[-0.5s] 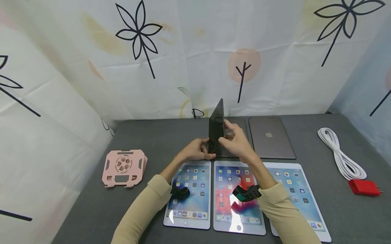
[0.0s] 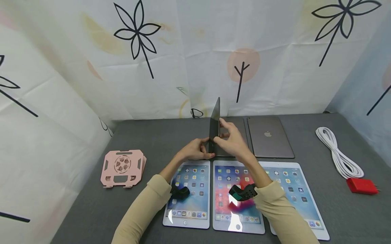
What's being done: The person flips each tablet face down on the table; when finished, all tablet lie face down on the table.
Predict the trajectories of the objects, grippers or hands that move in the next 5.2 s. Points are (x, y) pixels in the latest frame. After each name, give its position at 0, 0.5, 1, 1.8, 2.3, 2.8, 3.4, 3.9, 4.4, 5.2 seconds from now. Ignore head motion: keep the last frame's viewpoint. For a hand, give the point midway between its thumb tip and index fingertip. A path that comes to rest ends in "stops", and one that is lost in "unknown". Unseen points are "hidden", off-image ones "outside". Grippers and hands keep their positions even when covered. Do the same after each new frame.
dark gray tablet: (214, 127) (212, 126) (211, 126) (206, 126) (201, 127) (195, 130) (194, 134) stops
left hand: (211, 146) (209, 147) (203, 129) (202, 128) (195, 130) (184, 133) (179, 142) (180, 143) stops
right hand: (218, 128) (213, 127) (209, 127) (206, 144) (204, 145) (204, 146) (207, 146) (207, 147) (206, 148) (207, 155)

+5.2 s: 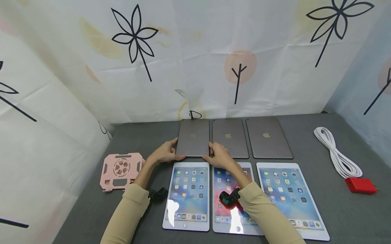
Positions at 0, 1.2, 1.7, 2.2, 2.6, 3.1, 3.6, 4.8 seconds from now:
gold tablet with blue screen: (289, 198) (289, 198) (289, 198) (289, 198) (289, 198) (289, 198) (290, 198) (302, 193)
left hand: (180, 147) (179, 147) (196, 144) (235, 154) (252, 159) (261, 172) (264, 174) (274, 179)
right hand: (206, 157) (205, 153) (236, 160) (271, 166) (287, 170) (294, 173) (295, 174) (306, 163)

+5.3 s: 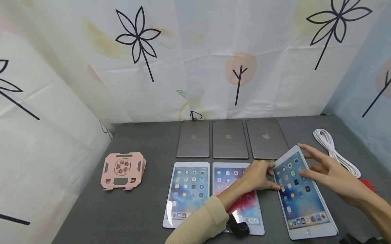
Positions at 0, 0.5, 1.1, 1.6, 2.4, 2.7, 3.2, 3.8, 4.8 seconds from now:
gold tablet with blue screen: (301, 191) (296, 190) (292, 191) (280, 188) (279, 192) (283, 192) (286, 194) (288, 196) (289, 197)
left hand: (280, 180) (282, 176) (284, 155) (274, 157) (262, 164) (265, 169) (266, 171) (267, 174) (268, 175)
right hand: (300, 156) (292, 155) (286, 161) (280, 173) (287, 171) (292, 169) (294, 170) (294, 174) (294, 175)

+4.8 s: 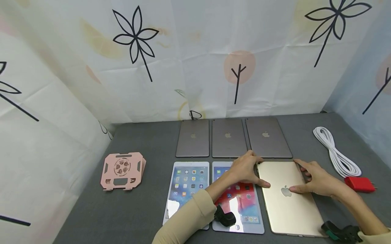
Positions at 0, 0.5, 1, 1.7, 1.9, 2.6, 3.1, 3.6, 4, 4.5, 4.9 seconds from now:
gold tablet with red screen: (236, 195) (236, 195) (236, 195) (236, 195) (236, 195) (236, 195) (237, 193) (245, 192) (254, 191) (261, 191) (266, 189)
left hand: (268, 174) (257, 170) (232, 168) (218, 174) (218, 174) (219, 174) (220, 173) (227, 172) (236, 172) (244, 175) (253, 173)
right hand: (294, 173) (266, 170) (246, 172) (247, 175) (247, 175) (247, 174) (248, 170) (254, 165) (262, 162) (265, 160) (265, 154)

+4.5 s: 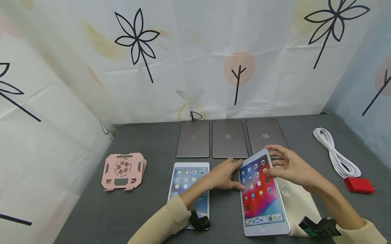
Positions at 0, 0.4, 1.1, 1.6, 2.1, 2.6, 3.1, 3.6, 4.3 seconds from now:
gold tablet with red screen: (261, 191) (266, 189) (262, 188) (252, 186) (244, 189) (236, 191) (233, 193) (236, 194) (236, 195)
left hand: (244, 175) (253, 173) (252, 166) (246, 154) (232, 157) (220, 163) (213, 169) (217, 170) (217, 172)
right hand: (265, 160) (265, 154) (254, 152) (246, 154) (242, 166) (241, 173) (244, 170) (247, 172) (246, 173)

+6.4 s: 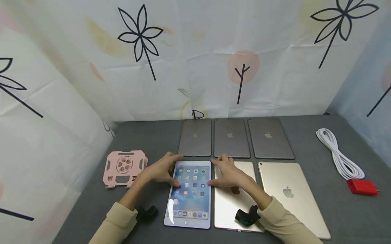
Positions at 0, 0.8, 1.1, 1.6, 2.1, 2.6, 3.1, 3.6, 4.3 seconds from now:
gold tablet with blue screen: (191, 192) (190, 191) (190, 190) (197, 189) (208, 188) (213, 187) (211, 185) (205, 184) (194, 186)
left hand: (182, 171) (179, 172) (179, 172) (186, 171) (200, 170) (208, 170) (209, 169) (205, 156) (191, 151)
right hand: (208, 173) (207, 168) (206, 167) (211, 164) (220, 159) (221, 155) (213, 152) (205, 154) (202, 169)

